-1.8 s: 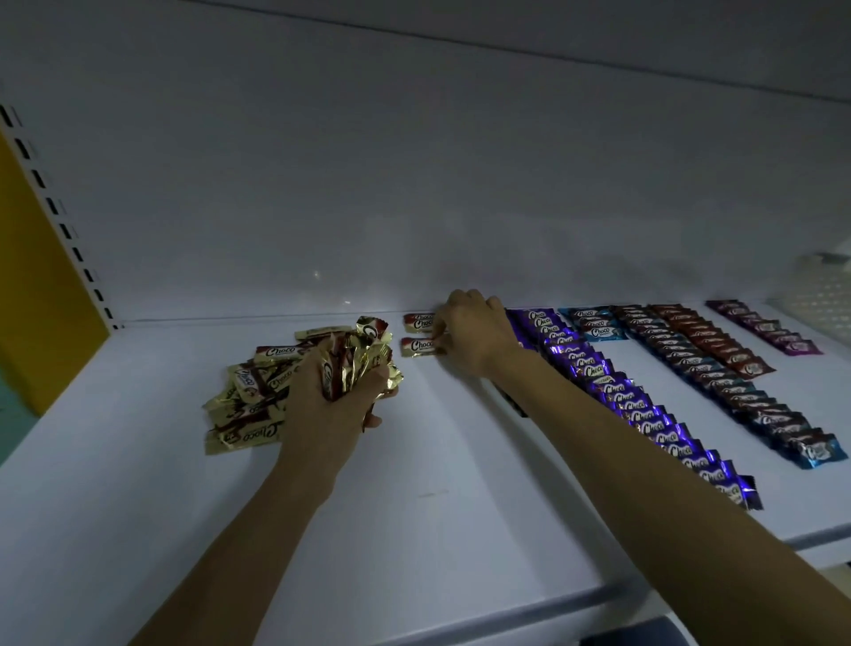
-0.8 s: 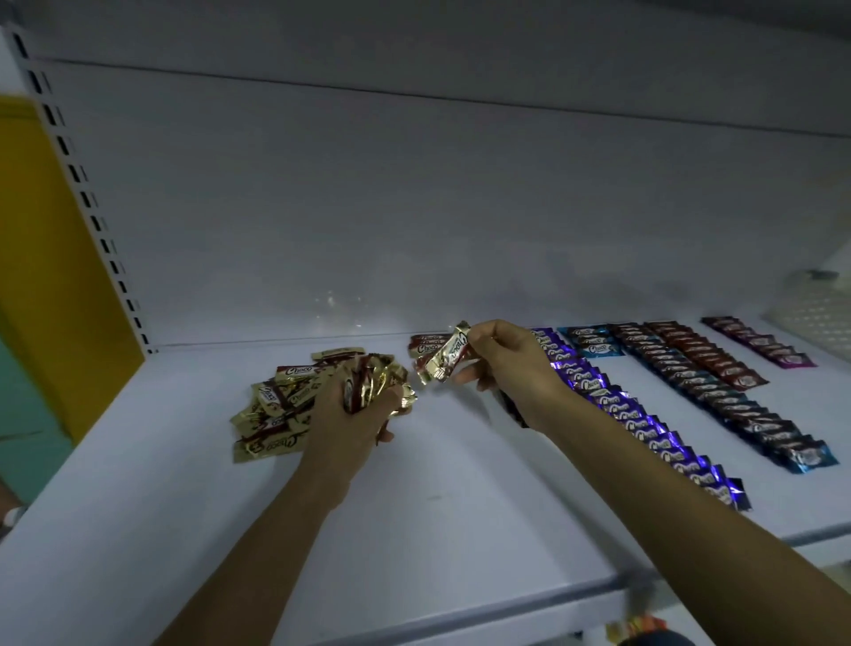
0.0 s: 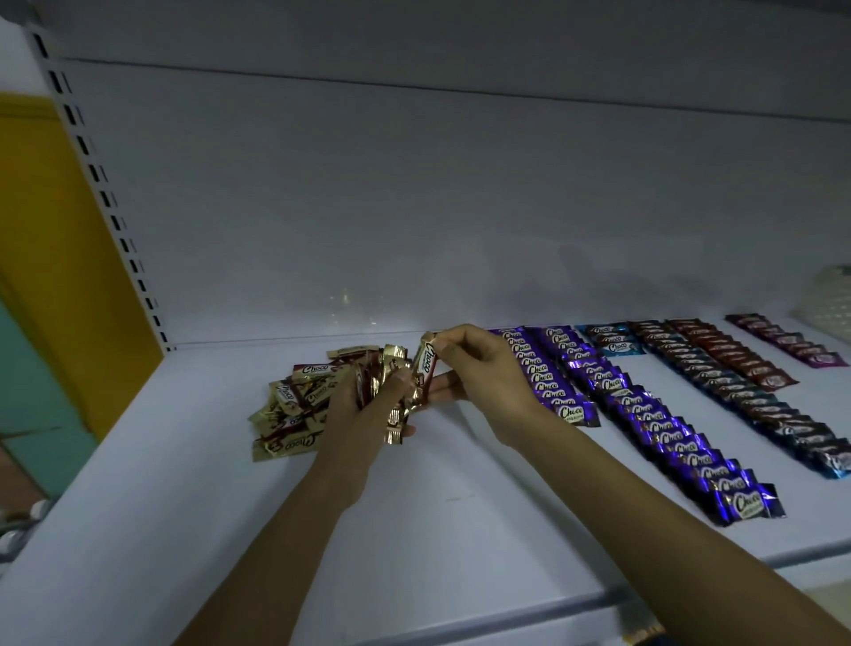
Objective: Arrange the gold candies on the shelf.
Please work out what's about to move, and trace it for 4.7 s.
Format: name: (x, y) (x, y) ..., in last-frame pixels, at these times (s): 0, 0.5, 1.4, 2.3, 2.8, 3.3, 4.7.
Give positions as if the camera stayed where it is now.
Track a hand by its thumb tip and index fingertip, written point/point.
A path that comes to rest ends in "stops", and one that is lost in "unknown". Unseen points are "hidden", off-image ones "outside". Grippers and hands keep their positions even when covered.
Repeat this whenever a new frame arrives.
gold and red candy bar: (423, 369) (430, 376) (452, 375) (454, 355) stops
right hand: (437, 345)/(430, 352) (444, 348)/(435, 356) (464, 364)/(462, 353) (469, 348)/(461, 335) (469, 351)/(461, 337) (461, 346)/(452, 336) (468, 376)/(481, 361)

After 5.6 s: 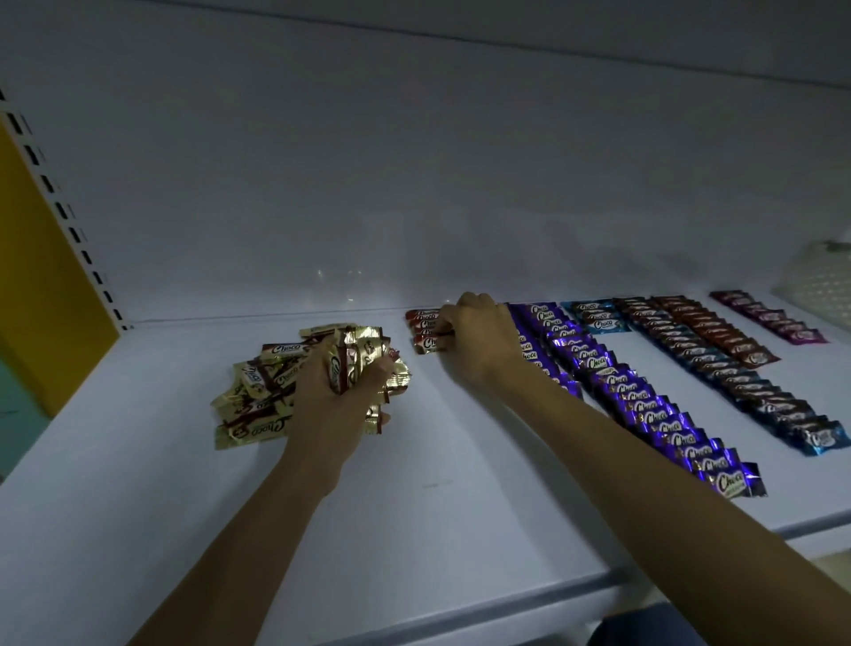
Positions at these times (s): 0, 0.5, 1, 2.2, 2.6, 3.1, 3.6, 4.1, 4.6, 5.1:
gold and red candy bar: hidden (419, 362) (455, 402) hidden hidden hidden (440, 352) stops
gold and red candy bar: hidden hidden hidden (402, 374) (397, 376) (452, 355) (460, 402) (440, 358) stops
gold and red candy bar: hidden hidden hidden hidden hidden (406, 371) (405, 368) (400, 359) (430, 372) (451, 408)
left hand: (388, 362)/(379, 344) (413, 377)/(392, 352) (401, 365)/(380, 344) (388, 355)/(373, 334) (409, 360)/(388, 344) (399, 369)/(386, 346) (392, 364)/(377, 342) (387, 355)/(377, 340) stops
right hand: (446, 329)/(437, 318) (426, 347)/(431, 349) (494, 400)/(468, 402) (415, 342)/(410, 365) (403, 376)/(405, 374) (482, 350)/(474, 337) (468, 388)/(454, 373) (454, 347)/(447, 338) (449, 353)/(445, 357) (492, 388)/(468, 388)

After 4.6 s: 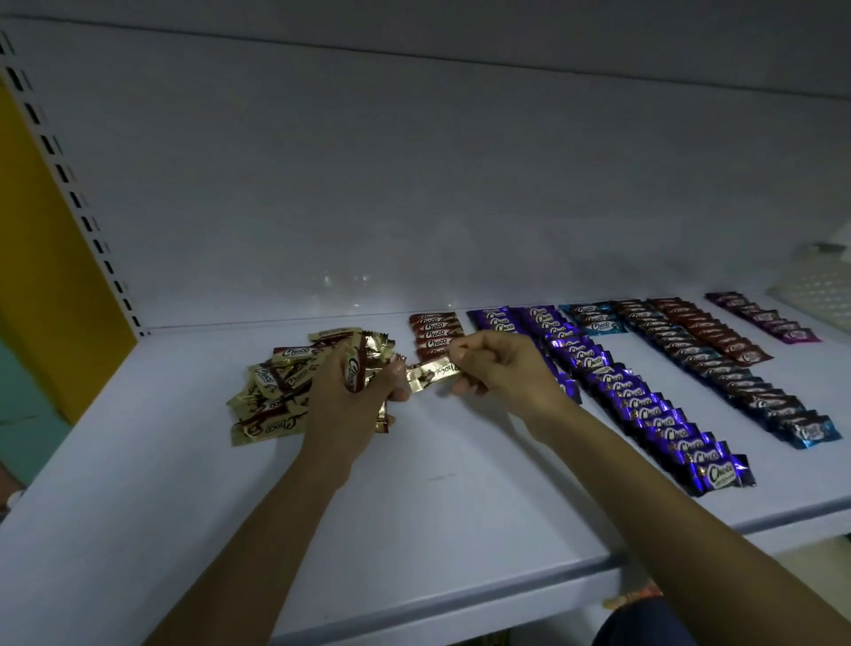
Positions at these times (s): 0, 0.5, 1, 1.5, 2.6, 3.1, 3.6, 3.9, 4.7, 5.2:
handful of gold candies: (368, 365) (365, 365) (367, 365) (368, 364) (373, 359) (378, 366) (374, 367) (372, 365) (385, 369) (383, 365)
gold and red candy bar: (433, 372) (454, 406) (439, 408) (444, 371) (450, 372) (450, 372) hidden hidden hidden hidden
gold and red candy bar: hidden hidden hidden hidden (444, 420) (456, 411) hidden hidden (450, 372) (450, 372)
gold and red candy bar: hidden hidden hidden hidden hidden hidden (399, 380) (404, 385) (460, 411) (452, 378)
left hand: (399, 361)/(391, 353) (399, 357)/(388, 347) (400, 359)/(388, 347) (393, 352)/(392, 345) (382, 354)/(384, 339) (393, 358)/(387, 343) (395, 357)/(387, 343) (394, 359)/(392, 349) (417, 363)/(400, 372) (414, 360)/(398, 374)
right hand: (451, 353)/(447, 357) (493, 387)/(470, 386) (438, 403)/(452, 392) (444, 352)/(443, 345) (462, 415)/(442, 408) (459, 398)/(445, 394) (428, 350)/(424, 361) (409, 375)/(412, 370) (461, 407)/(461, 391) (458, 371)/(445, 346)

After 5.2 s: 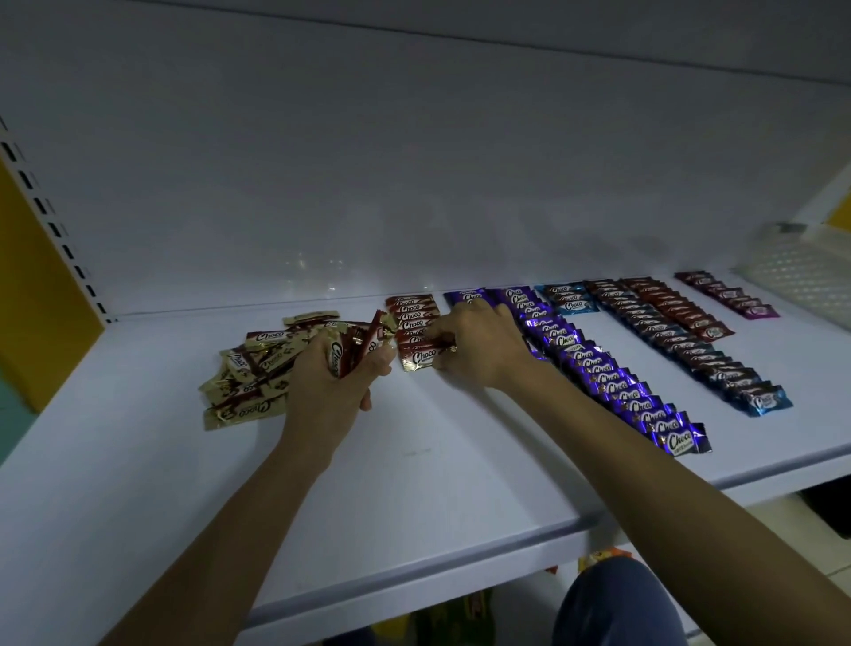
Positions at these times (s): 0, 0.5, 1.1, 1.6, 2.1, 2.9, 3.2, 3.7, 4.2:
handful of gold candies: (356, 346) (356, 346) (360, 356) (353, 351) (352, 347) (360, 363) (362, 363) (370, 372) (356, 356)
gold and red candy bar: hidden hidden (404, 355) (438, 394) (431, 375) stops
gold and red candy bar: hidden hidden hidden hidden hidden (440, 352) (433, 356) (421, 382) (440, 392)
left hand: (387, 340)/(372, 355) (390, 343)/(372, 352) (402, 361)/(382, 360) (375, 342)/(374, 345) (365, 340)/(370, 322) (397, 356)/(400, 363) (403, 349)/(402, 377) (416, 370)/(419, 368) (369, 350)/(374, 318)
right hand: (433, 351)/(420, 327) (432, 361)/(425, 344) (416, 343)/(417, 339) (446, 391)/(439, 378) (432, 362)/(423, 343) (457, 352)/(458, 360) (457, 358)/(448, 355) (434, 382)/(437, 359) (456, 385)/(449, 383)

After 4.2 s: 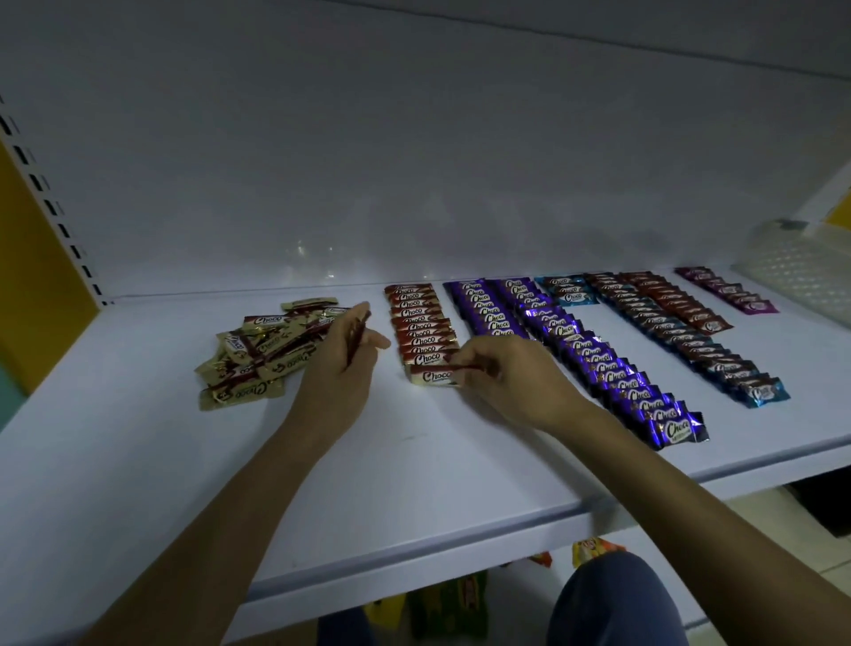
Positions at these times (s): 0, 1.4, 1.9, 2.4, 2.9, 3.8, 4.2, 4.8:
handful of gold candies: (355, 340) (336, 336) (370, 363) (351, 331) (342, 341) hidden hidden hidden
gold and red candy bar: hidden hidden hidden hidden (373, 334) (443, 430) (442, 393) (440, 387)
left hand: (368, 334)/(374, 302) (361, 322)/(381, 329) (410, 365)/(406, 369) (369, 332)/(374, 329) (376, 322)/(385, 332) (381, 325)/(387, 343) (353, 317)/(385, 317) (343, 302)/(358, 277)
right hand: (455, 371)/(448, 369) (444, 350)/(437, 354) (431, 372)/(432, 361) (437, 360)/(424, 356) (385, 339)/(379, 339) (460, 416)/(448, 404) (451, 381)/(448, 363) (376, 359)/(363, 364)

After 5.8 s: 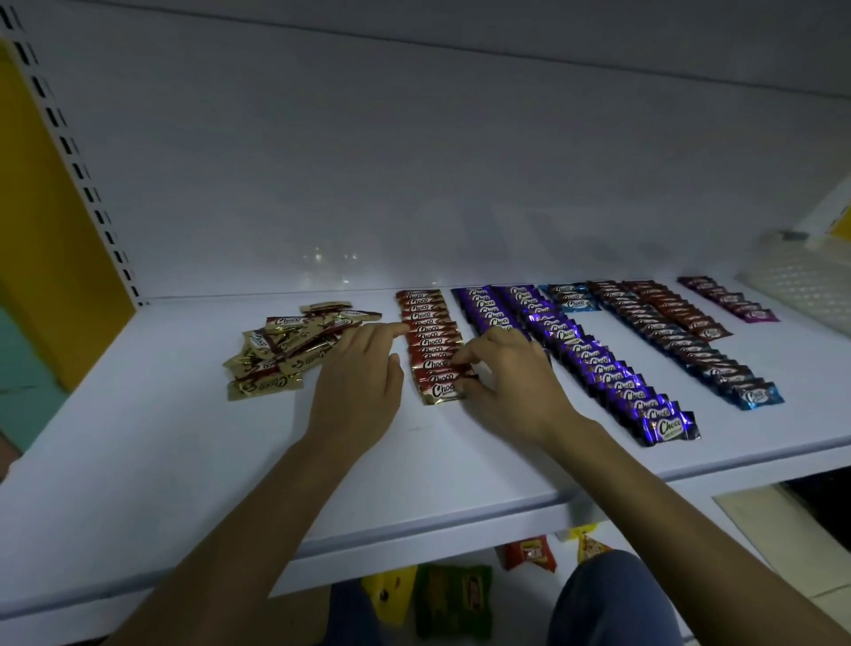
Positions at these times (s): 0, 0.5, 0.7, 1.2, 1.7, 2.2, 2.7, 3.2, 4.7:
pile of gold candies: (286, 352) (283, 348) (281, 351) (301, 354) (287, 355) (275, 358) (258, 353) (247, 357) (251, 337)
gold and red candy bar: (445, 392) (464, 392) stops
left hand: (391, 356)/(400, 331) (308, 386)/(242, 314) (304, 389)/(250, 305) (324, 374)/(310, 306) (280, 329)/(292, 309) (260, 323)/(270, 309) (235, 315)/(241, 310) (230, 309)/(234, 299) (228, 309)/(240, 300)
right hand: (457, 377)/(453, 358) (308, 300)/(327, 289) (303, 316)/(301, 317) (326, 337)/(312, 326) (343, 334)/(321, 317) (326, 329)/(318, 329) (294, 344)/(296, 326) (248, 364)/(287, 318) (286, 353)/(303, 343)

